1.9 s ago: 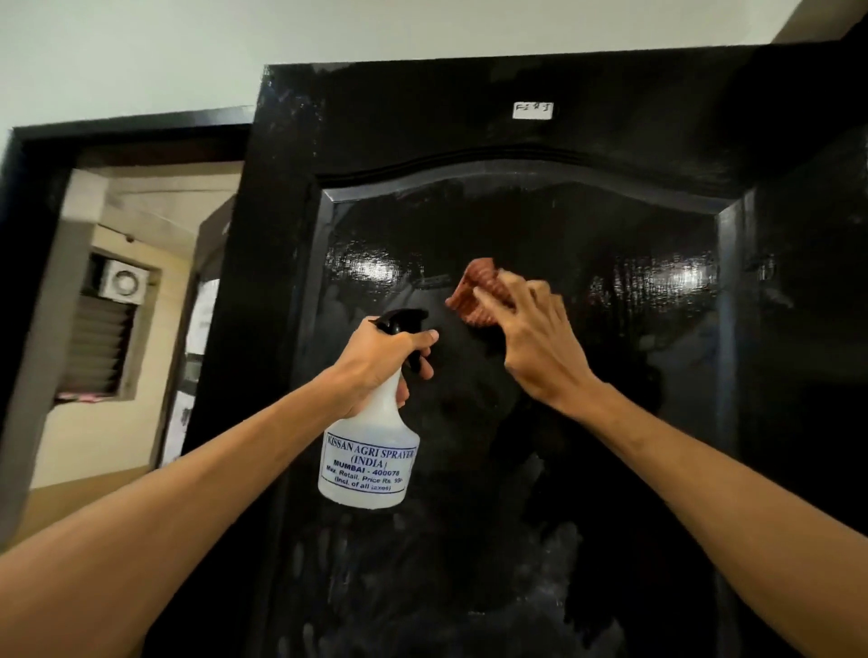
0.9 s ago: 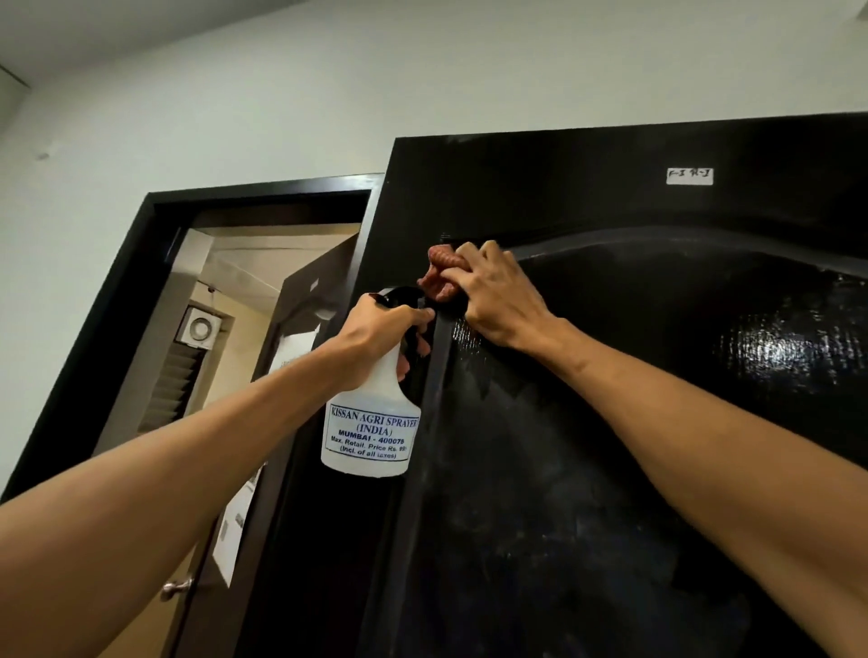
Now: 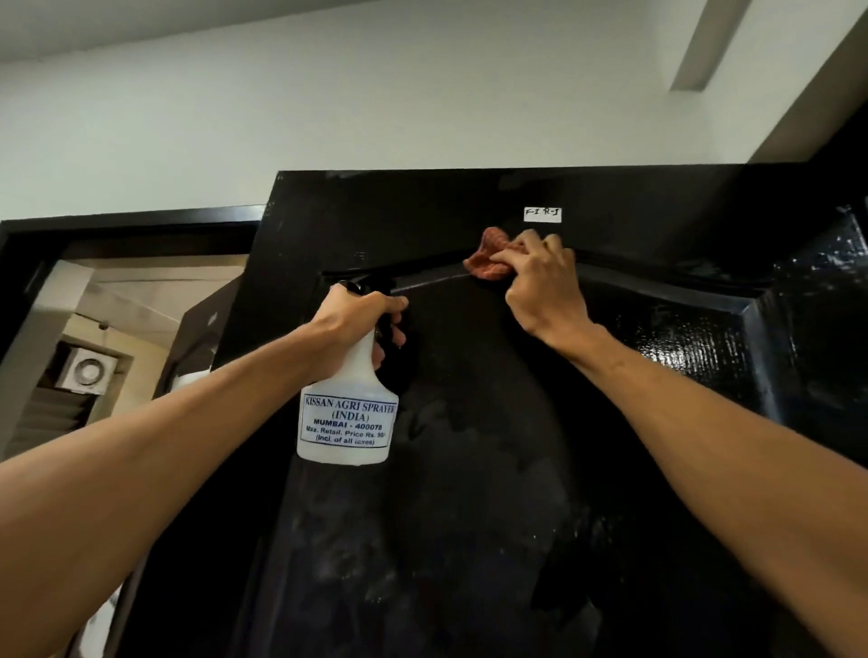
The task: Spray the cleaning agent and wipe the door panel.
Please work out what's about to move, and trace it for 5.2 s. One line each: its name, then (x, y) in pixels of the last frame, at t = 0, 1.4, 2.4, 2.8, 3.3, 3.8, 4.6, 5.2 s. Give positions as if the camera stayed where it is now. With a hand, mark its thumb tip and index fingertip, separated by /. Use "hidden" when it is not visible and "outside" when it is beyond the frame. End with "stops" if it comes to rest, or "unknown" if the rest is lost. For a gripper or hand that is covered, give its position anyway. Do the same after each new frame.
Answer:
white spray bottle with black trigger: (350, 389) (567, 406) (489, 388) (374, 387) (246, 404) (218, 401) (378, 370) (462, 367)
red checked cloth: (492, 255) (718, 292) (644, 279) (481, 260) (354, 284) (320, 281) (506, 249) (544, 254)
left hand: (403, 303)/(395, 322) (638, 316)/(623, 340) (547, 300)/(534, 321) (429, 302)/(419, 324) (305, 317)/(303, 336) (280, 316)/(278, 335) (438, 290)/(428, 309) (520, 283)/(510, 303)
right hand: (515, 271)/(498, 259) (751, 333)/(727, 294) (677, 316)/(651, 292) (505, 287)/(485, 264) (383, 305)/(366, 289) (332, 299)/(327, 287) (532, 278)/(515, 260) (564, 286)/(551, 266)

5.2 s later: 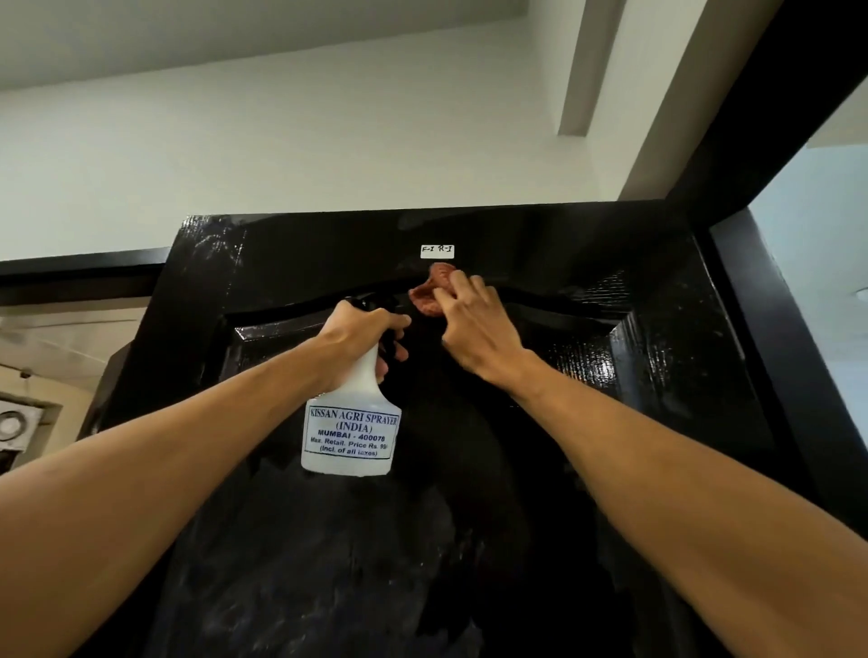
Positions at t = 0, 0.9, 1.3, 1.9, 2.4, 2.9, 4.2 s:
white spray bottle with black trigger: (354, 403) (470, 417) (438, 387) (306, 336) (261, 353) (319, 397) (486, 608)
red checked cloth: (434, 290) (620, 322) (514, 279) (434, 204) (401, 234) (466, 299) (598, 381)
left hand: (406, 320)/(398, 339) (518, 333)/(512, 353) (483, 310)/(477, 329) (347, 270)/(341, 284) (306, 287)/(300, 300) (372, 323)/(364, 339) (542, 483)/(536, 507)
right hand: (453, 319)/(443, 300) (650, 362)/(632, 330) (542, 311)/(523, 283) (444, 236)/(440, 222) (415, 271)/(409, 246) (491, 329)/(469, 300) (640, 429)/(610, 379)

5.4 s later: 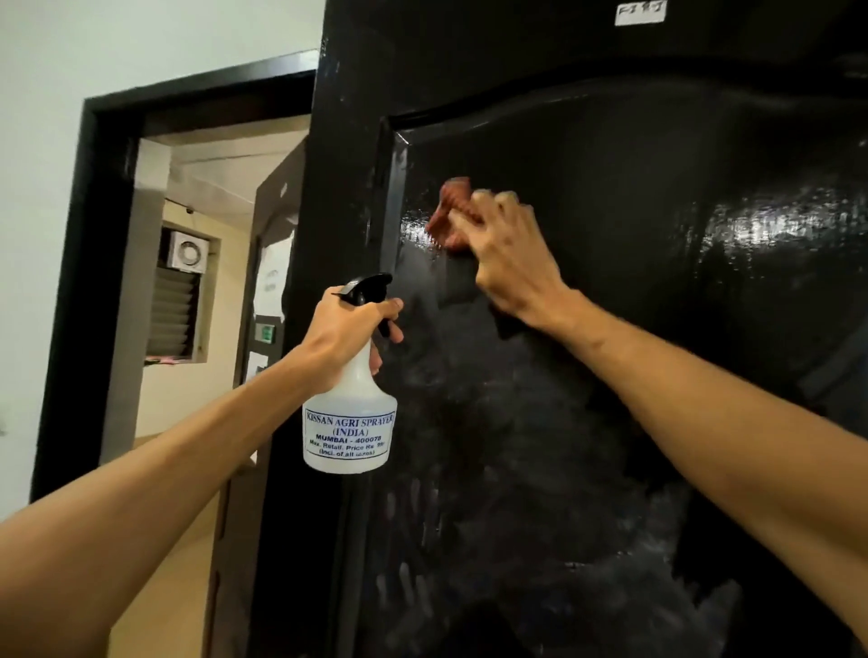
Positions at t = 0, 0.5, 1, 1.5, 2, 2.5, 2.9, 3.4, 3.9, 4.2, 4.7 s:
white spray bottle with black trigger: (351, 395) (287, 402) (319, 470) (405, 511) (562, 556) (680, 603) (561, 581) (394, 559) (299, 600) (299, 621) outside
red checked cloth: (454, 216) (395, 220) (430, 312) (512, 400) (701, 353) (796, 406) (683, 361) (518, 301) (364, 443) (407, 388) (553, 426)
left hand: (396, 303)/(393, 318) (329, 310)/(329, 323) (366, 365)/(365, 382) (458, 403)/(454, 422) (623, 443)/(615, 460) (749, 485)/(741, 506) (612, 459)/(604, 488) (439, 442)/(435, 461) (347, 480)/(342, 503) (347, 499)/(343, 522) (464, 537)/(462, 558)
right hand: (494, 255)/(466, 220) (433, 260)/(410, 222) (472, 360)/(442, 313) (568, 437)/(523, 397) (752, 413)/(709, 349) (848, 467)/(808, 397) (724, 424)/(694, 355) (553, 357)/(534, 299) (409, 479)/(384, 444) (453, 435)/(423, 392) (592, 478)/(566, 419)

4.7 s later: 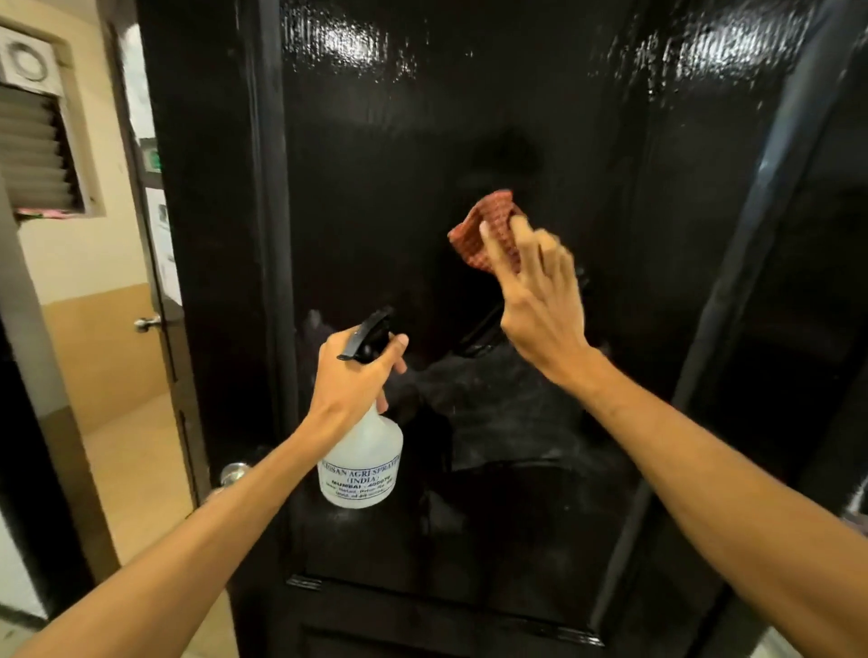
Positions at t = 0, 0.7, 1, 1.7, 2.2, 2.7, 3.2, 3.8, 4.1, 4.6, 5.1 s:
white spray bottle with black trigger: (362, 430) (491, 471) (515, 501) (386, 509) (271, 532) (223, 561) (285, 571) (392, 584) (438, 588) (484, 620) (478, 638)
red checked cloth: (486, 231) (612, 299) (607, 394) (474, 332) (317, 391) (299, 473) (374, 488) (482, 432) (494, 460) (601, 509) (577, 519)
left hand: (397, 335)/(396, 352) (540, 383)/(537, 397) (569, 413)/(562, 426) (422, 415)/(418, 432) (305, 431)/(304, 437) (259, 460)/(256, 462) (326, 469)/(322, 473) (429, 491)/(426, 501) (475, 499)/(471, 506) (525, 531)/(522, 538) (520, 547)/(517, 553)
right hand: (519, 279)/(498, 221) (643, 349)/(625, 291) (631, 437)/(618, 382) (505, 377)/(483, 325) (367, 426)/(331, 387) (339, 492)/(318, 470) (422, 501)/(392, 479) (524, 459)/(489, 422) (533, 503)/(503, 458) (593, 550)/(618, 501) (592, 559)/(588, 508)

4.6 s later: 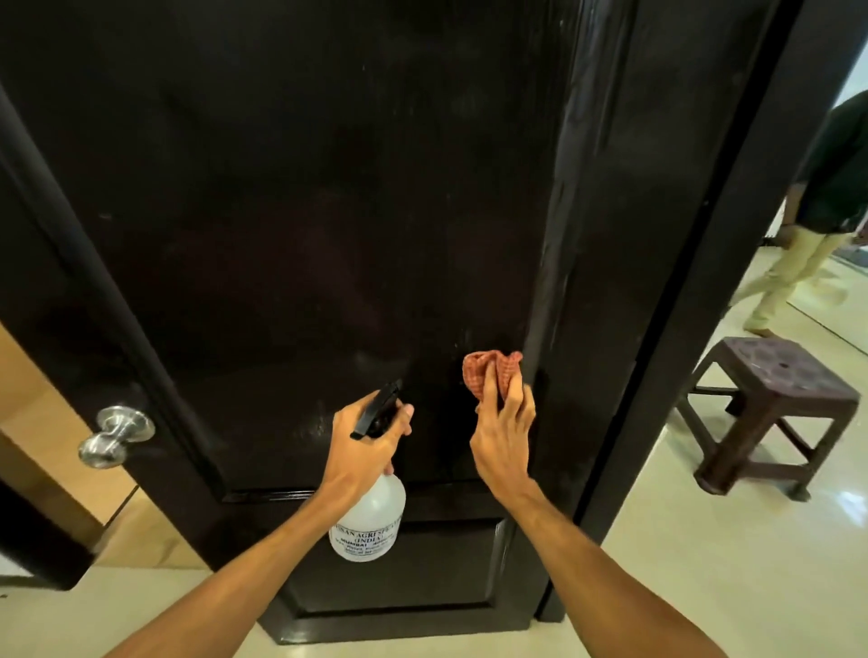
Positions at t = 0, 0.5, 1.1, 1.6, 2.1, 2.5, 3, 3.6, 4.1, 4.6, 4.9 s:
white spray bottle with black trigger: (369, 494) (371, 509) (267, 544) (194, 571) (136, 578) (106, 594) (93, 533) (18, 531) outside outside (8, 432)
red checked cloth: (491, 374) (470, 387) (347, 402) (243, 388) (151, 405) (179, 447) (149, 393) (34, 350) outside (17, 184) (39, 224)
left hand: (406, 409)/(404, 415) (409, 424)/(407, 430) (296, 457)/(293, 471) (216, 482)/(215, 493) (156, 482)/(156, 493) (140, 491)/(132, 495) (105, 431)/(113, 437) (30, 419)/(10, 426) outside outside/(8, 357) (8, 309)/(20, 324)
right hand: (488, 411)/(503, 364) (487, 419)/(477, 375) (374, 433)/(353, 396) (285, 411)/(256, 383) (188, 414)/(161, 395) (202, 458)/(194, 447) (189, 414)/(168, 391) (89, 362)/(59, 346) outside (81, 203)/(62, 190) (95, 241)/(79, 226)

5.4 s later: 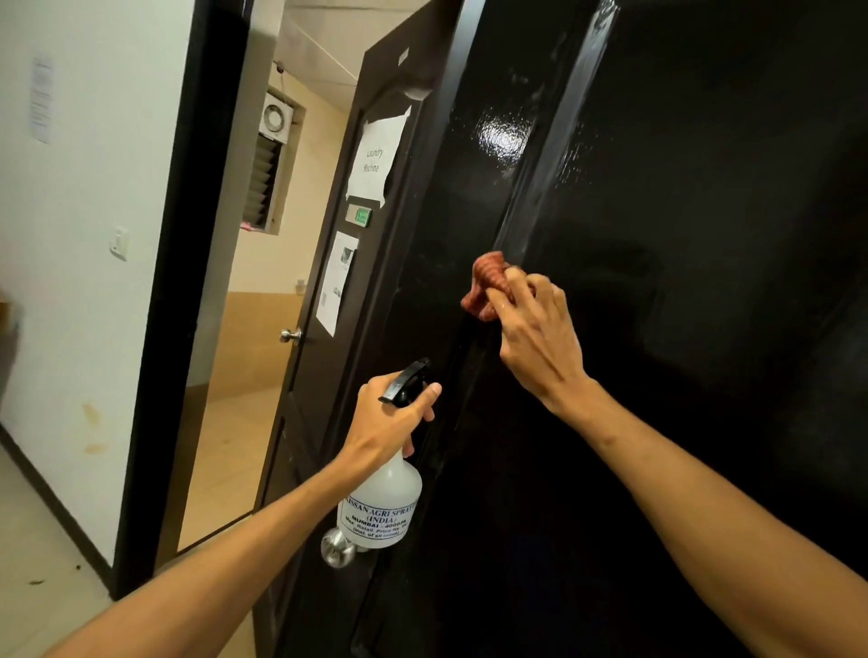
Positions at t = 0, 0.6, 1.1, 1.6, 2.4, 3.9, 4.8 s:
white spray bottle with black trigger: (384, 478) (405, 407) (432, 329) (454, 238) (531, 183) outside (865, 642)
red checked cloth: (488, 285) (489, 285) (523, 175) outside outside outside outside
left hand: (433, 387)/(427, 404) (454, 314)/(447, 336) (494, 228)/(483, 258) (520, 132)/(507, 156) (634, 47)/(606, 83) outside outside
right hand: (514, 323)/(500, 301) (517, 325)/(505, 293) (555, 213)/(548, 194) (603, 47)/(596, 38) (650, 35)/(647, 7) outside outside

